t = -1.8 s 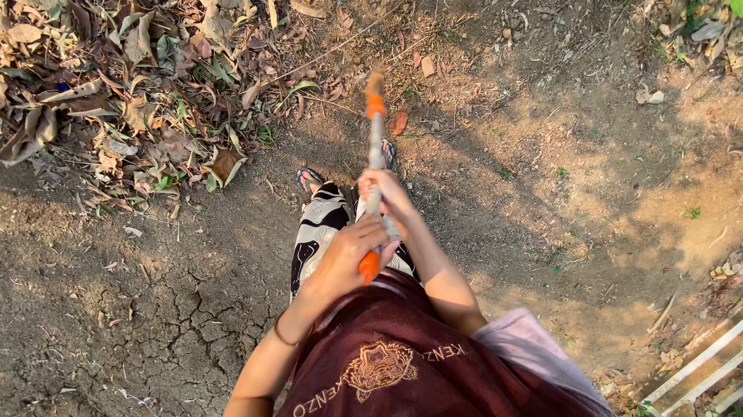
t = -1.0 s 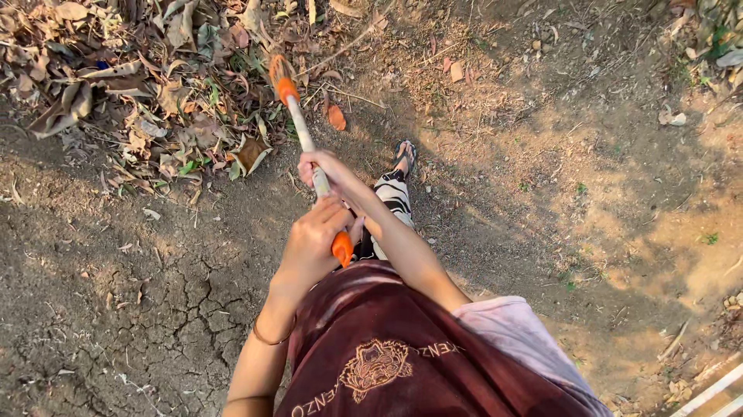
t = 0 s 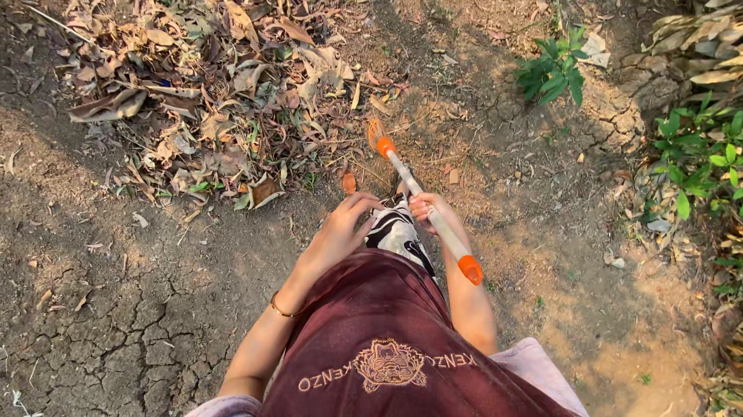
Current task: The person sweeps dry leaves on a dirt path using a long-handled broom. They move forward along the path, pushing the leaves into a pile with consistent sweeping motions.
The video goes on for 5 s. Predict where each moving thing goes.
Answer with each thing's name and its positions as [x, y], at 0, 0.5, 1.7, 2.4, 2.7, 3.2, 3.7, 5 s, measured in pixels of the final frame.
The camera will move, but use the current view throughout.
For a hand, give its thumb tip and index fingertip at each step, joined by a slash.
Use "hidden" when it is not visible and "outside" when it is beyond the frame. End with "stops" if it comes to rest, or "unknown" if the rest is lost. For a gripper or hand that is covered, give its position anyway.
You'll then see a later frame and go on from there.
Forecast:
broom with white handle and orange fittings: [412, 188] [480, 92] outside outside outside outside outside outside
left hand: [376, 220]/[381, 205] [445, 74]/[447, 63] outside outside outside outside outside outside
right hand: [411, 195]/[415, 197] [480, 102]/[483, 103] outside outside outside outside outside outside

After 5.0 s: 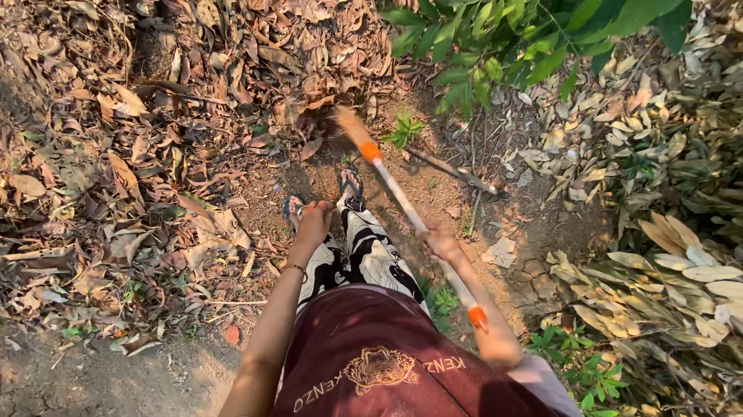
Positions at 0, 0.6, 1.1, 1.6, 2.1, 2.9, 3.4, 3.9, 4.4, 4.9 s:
broom with white handle and orange fittings: [407, 208] [357, 205] [402, 210] [279, 232] [430, 152] [347, 142] [384, 128] [306, 127] [212, 192] [335, 145]
left hand: [331, 212]/[332, 206] [313, 233]/[314, 223] [290, 253]/[290, 241] [277, 250]/[278, 240] [313, 224]/[316, 213] [356, 186]/[356, 174] [344, 198]/[342, 189] [321, 244]/[318, 234] [299, 260]/[293, 251] [294, 252]/[289, 242]
right hand: [417, 229]/[417, 227] [363, 222]/[363, 227] [397, 232]/[397, 230] [305, 248]/[305, 250] [425, 162]/[421, 164] [360, 153]/[356, 160] [413, 139]/[416, 146] [311, 150]/[314, 146] [241, 202]/[241, 196] [351, 168]/[351, 163]

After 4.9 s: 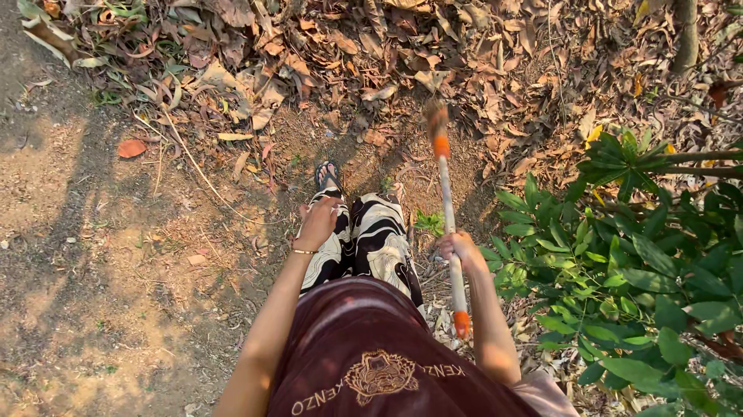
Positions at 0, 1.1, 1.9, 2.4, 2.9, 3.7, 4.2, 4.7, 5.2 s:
broom with white handle and orange fittings: [448, 208] [396, 205] [338, 174] [377, 202] [484, 233] [547, 191] [543, 211] [542, 183] [508, 186]
left hand: [333, 213]/[340, 203] [308, 216]/[315, 207] [297, 216]/[303, 209] [359, 212]/[362, 195] [423, 219]/[432, 211] [480, 214]/[484, 208] [481, 203]/[487, 196] [463, 205]/[467, 197] [462, 198]/[466, 190]
right hand: [436, 230]/[438, 227] [396, 249]/[401, 234] [333, 206]/[339, 207] [374, 244]/[378, 234] [466, 248]/[464, 251] [535, 197]/[526, 202] [545, 244]/[535, 243] [517, 194]/[518, 196] [511, 229]/[506, 215]

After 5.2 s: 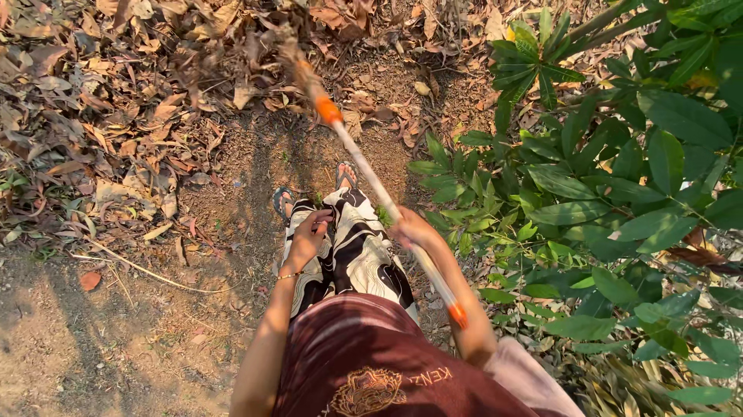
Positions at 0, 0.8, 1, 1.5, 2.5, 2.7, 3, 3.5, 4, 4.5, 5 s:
broom with white handle and orange fittings: [374, 183] [358, 181] [354, 187] [372, 200] [279, 206] [347, 155] [363, 79] [278, 82] [202, 73] [361, 80] [265, 135]
left hand: [325, 223]/[329, 211] [330, 228]/[333, 218] [325, 227]/[327, 215] [306, 237]/[308, 225] [220, 249]/[222, 236] [232, 217]/[234, 204] [261, 182]/[262, 170] [267, 176]/[265, 164] [258, 183]/[255, 169] [269, 163]/[265, 148] [263, 197]/[259, 183]
right hand: [394, 227]/[389, 211] [365, 220]/[368, 212] [381, 237]/[378, 222] [360, 216]/[363, 218] [304, 238]/[302, 229] [354, 190]/[357, 185] [358, 104]/[358, 103] [293, 115]/[295, 113] [234, 103]/[231, 94] [379, 114]/[378, 109] [269, 152]/[273, 151]

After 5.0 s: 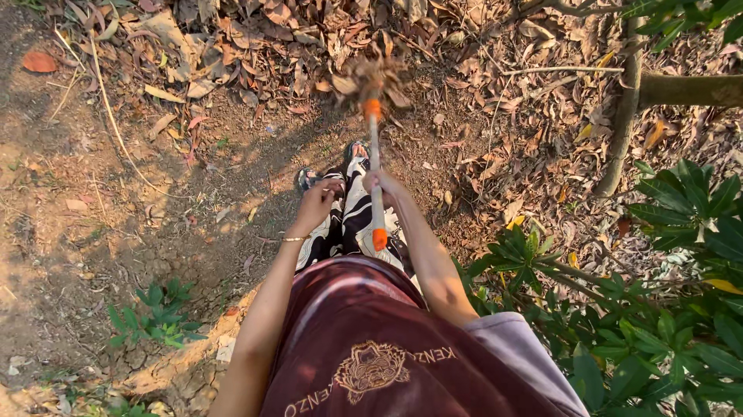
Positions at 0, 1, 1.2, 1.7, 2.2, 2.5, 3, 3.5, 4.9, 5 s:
broom with white handle and orange fittings: [375, 159] [408, 211] [362, 176] [359, 148] [355, 113] [372, 49] [389, 150] [331, 10] [285, 280] [278, 292]
left hand: [332, 194]/[339, 183] [306, 210]/[313, 199] [299, 212]/[306, 200] [287, 209]/[293, 196] [278, 186]/[277, 173] [312, 189]/[303, 178] [344, 218]/[333, 211] [352, 227]/[342, 220] [285, 269]/[282, 271] [281, 288]/[280, 292]
right hand: [364, 170]/[369, 173] [393, 216]/[395, 213] [355, 185]/[356, 184] [369, 188]/[372, 178] [397, 139]/[392, 121] [411, 71]/[409, 55] [408, 137]/[411, 134] [374, 11]/outside [307, 280]/[310, 274] [298, 286]/[302, 283]

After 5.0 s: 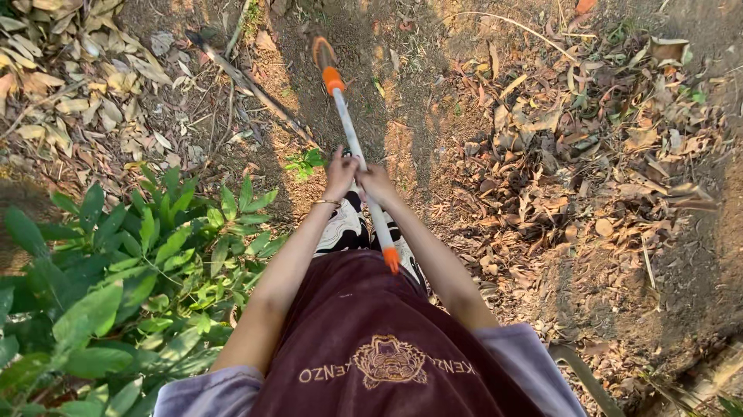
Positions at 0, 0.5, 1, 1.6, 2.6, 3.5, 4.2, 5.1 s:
broom with white handle and orange fittings: [354, 146] [428, 176] [395, 183] [474, 230] [467, 249] [453, 259] [509, 265] [528, 145]
left hand: [360, 155]/[346, 140] [346, 156]/[352, 150] [358, 154]/[365, 150] [375, 162]/[384, 159] [383, 174]/[392, 173] [383, 183]/[392, 183] [382, 181]/[392, 179] [428, 144]/[440, 139]
right hand: [358, 176]/[358, 180] [421, 197]/[419, 200] [401, 214]/[402, 213] [457, 251]/[457, 251] [453, 269]/[454, 267] [442, 280]/[442, 278] [489, 283]/[490, 281] [526, 162]/[522, 167]

